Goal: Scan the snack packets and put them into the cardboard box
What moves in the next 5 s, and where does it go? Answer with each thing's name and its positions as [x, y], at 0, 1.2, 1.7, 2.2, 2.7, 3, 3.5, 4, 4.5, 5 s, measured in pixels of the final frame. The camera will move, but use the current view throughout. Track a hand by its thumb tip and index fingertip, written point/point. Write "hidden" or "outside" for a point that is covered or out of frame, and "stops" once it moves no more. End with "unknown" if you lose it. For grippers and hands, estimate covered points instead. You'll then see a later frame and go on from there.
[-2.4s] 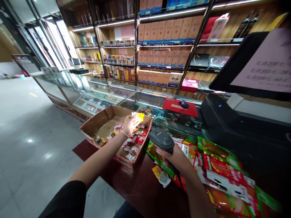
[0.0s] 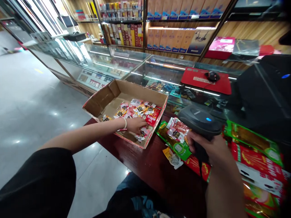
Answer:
black handheld barcode scanner: [200, 123] [224, 129] [211, 124] [200, 129] outside outside outside [199, 121] [198, 121] [216, 125]
small pink snack packet: [145, 130] [152, 98] [156, 99] [158, 101] [196, 129] [216, 141] hidden hidden hidden hidden
left hand: [142, 137]/[147, 130] [150, 81]/[160, 89] [158, 89]/[160, 90] [165, 92]/[164, 96] [207, 126]/[202, 123] [218, 136]/[226, 129] [196, 115]/[196, 112] [137, 104]/[136, 102] [134, 115]/[132, 109] [134, 97]/[133, 99]
right hand: [187, 131]/[192, 139] [207, 136]/[208, 147] [197, 135]/[201, 139] [191, 140]/[194, 136] outside outside [289, 147]/[273, 148] [185, 130]/[189, 140] [184, 130]/[188, 137] [199, 133]/[202, 144]

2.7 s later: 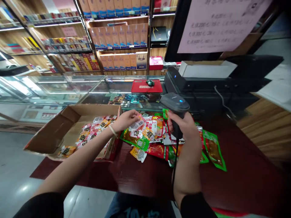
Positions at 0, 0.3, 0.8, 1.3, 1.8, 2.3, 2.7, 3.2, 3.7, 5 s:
black handheld barcode scanner: [176, 105] [190, 105] [170, 107] [130, 118] [130, 118] [137, 116] [140, 115] [142, 113] hidden [189, 104]
small pink snack packet: [138, 123] [157, 126] hidden hidden hidden hidden hidden hidden hidden hidden
long white and red snack pouch: hidden hidden hidden hidden hidden [90, 114] [99, 105] [107, 114] [111, 115] [152, 135]
left hand: [141, 119]/[139, 118] [156, 122]/[159, 116] [133, 114]/[134, 111] [95, 122]/[94, 120] [98, 133]/[94, 128] [89, 116]/[89, 119] [98, 105]/[99, 106] [101, 109]/[112, 107] [110, 112]/[112, 113] [154, 128]/[156, 125]
right hand: [167, 112]/[170, 118] [180, 111]/[180, 114] [161, 115]/[163, 118] [123, 127]/[131, 133] [122, 127]/[130, 131] [130, 125]/[136, 132] [131, 124]/[137, 128] [134, 122]/[140, 128] unknown

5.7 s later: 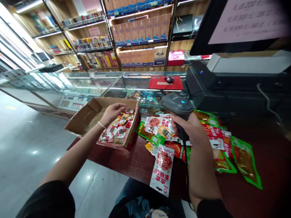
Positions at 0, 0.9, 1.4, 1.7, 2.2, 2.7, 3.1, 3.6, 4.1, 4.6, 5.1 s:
black handheld barcode scanner: [178, 107] [140, 115] [152, 123] [164, 130] [190, 144] [240, 175] [230, 168] [176, 133] [136, 115] [130, 114] [135, 117]
red-edged orange snack packet: hidden [119, 118] [117, 109] [126, 112] [148, 118] [178, 149] [180, 151] [173, 150] stops
red-edged orange snack packet: hidden hidden hidden hidden [117, 119] [117, 119] [117, 119] [117, 119] [117, 119] [118, 117] [111, 112]
left hand: [126, 108]/[126, 107] [119, 128]/[117, 117] [115, 114]/[116, 112] [124, 117]/[125, 113] [144, 126]/[144, 123] [174, 158]/[178, 152] [175, 158]/[179, 151] [125, 125]/[129, 120] [108, 116]/[109, 114] [119, 123]/[116, 116] [112, 113]/[107, 113]
right hand: [169, 115]/[173, 119] [135, 124]/[142, 124] [145, 132]/[151, 132] unknown

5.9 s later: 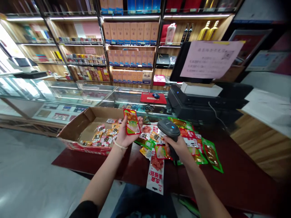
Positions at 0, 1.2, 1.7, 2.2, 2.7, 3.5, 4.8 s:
black handheld barcode scanner: [169, 130] [191, 148] [187, 145] [161, 130] [136, 119] [140, 119] [167, 134]
red-edged orange snack packet: [132, 122] [149, 129] [153, 134] [150, 133] stops
small yellow snack packet: hidden hidden hidden hidden hidden [115, 125] [143, 127]
left hand: [129, 116]/[140, 117] [153, 132]/[154, 126] [159, 135]/[160, 131] [125, 126]/[126, 122] [110, 129]/[109, 125] [114, 128]/[114, 127] [141, 130]/[142, 127]
right hand: [163, 136]/[168, 142] [184, 152]/[187, 156] [181, 150]/[184, 153] [155, 137]/[160, 141] [132, 125]/[138, 126] [136, 126]/[140, 126] [162, 141]/[164, 138]

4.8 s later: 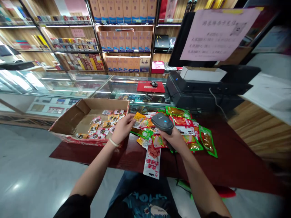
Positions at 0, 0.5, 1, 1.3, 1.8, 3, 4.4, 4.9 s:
black handheld barcode scanner: [163, 124] [186, 130] [186, 128] [173, 124] [151, 117] [149, 115] [186, 121] [203, 128]
small yellow snack packet: [139, 117] [164, 137] stops
bright red snack packet: [122, 120] [122, 120] [122, 120] [122, 120] [122, 120] [116, 103] [149, 113] [163, 117]
left hand: [136, 120]/[137, 118] [162, 139]/[163, 137] [162, 138]/[164, 134] [144, 127]/[148, 122] [114, 116]/[116, 114] [112, 103]/[113, 103] [146, 116]/[145, 113] [160, 126]/[166, 120]
right hand: [157, 131]/[161, 128] [179, 134]/[182, 138] [180, 133]/[183, 137] [167, 128]/[171, 134] [144, 123]/[150, 127] [143, 121]/[149, 127] [179, 126]/[181, 131] [195, 132]/[194, 135]

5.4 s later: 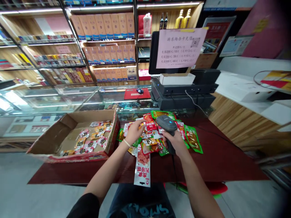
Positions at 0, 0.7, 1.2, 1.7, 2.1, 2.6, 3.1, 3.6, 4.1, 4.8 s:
black handheld barcode scanner: [167, 125] [113, 120] [97, 122] [99, 123] [98, 122] [104, 125] [105, 135] [129, 127] [159, 128] [158, 125]
small pink snack packet: hidden hidden [89, 144] [89, 144] [87, 140] [80, 124] [80, 127] [93, 128] [134, 128] [140, 128]
left hand: [144, 126]/[147, 122] [73, 130]/[75, 128] [70, 139]/[72, 138] [82, 156]/[91, 142] [85, 140]/[81, 144] [80, 126]/[80, 127] [79, 128]/[78, 127] [93, 130]/[92, 128] [135, 130]/[138, 127] [141, 132]/[142, 126]
right hand: [161, 131]/[165, 137] [108, 127]/[116, 130] [94, 130]/[100, 130] [96, 129]/[101, 130] [95, 129]/[100, 129] [99, 133]/[105, 128] [102, 144]/[107, 140] [125, 135]/[130, 134] [154, 134]/[159, 138] [151, 131]/[156, 136]

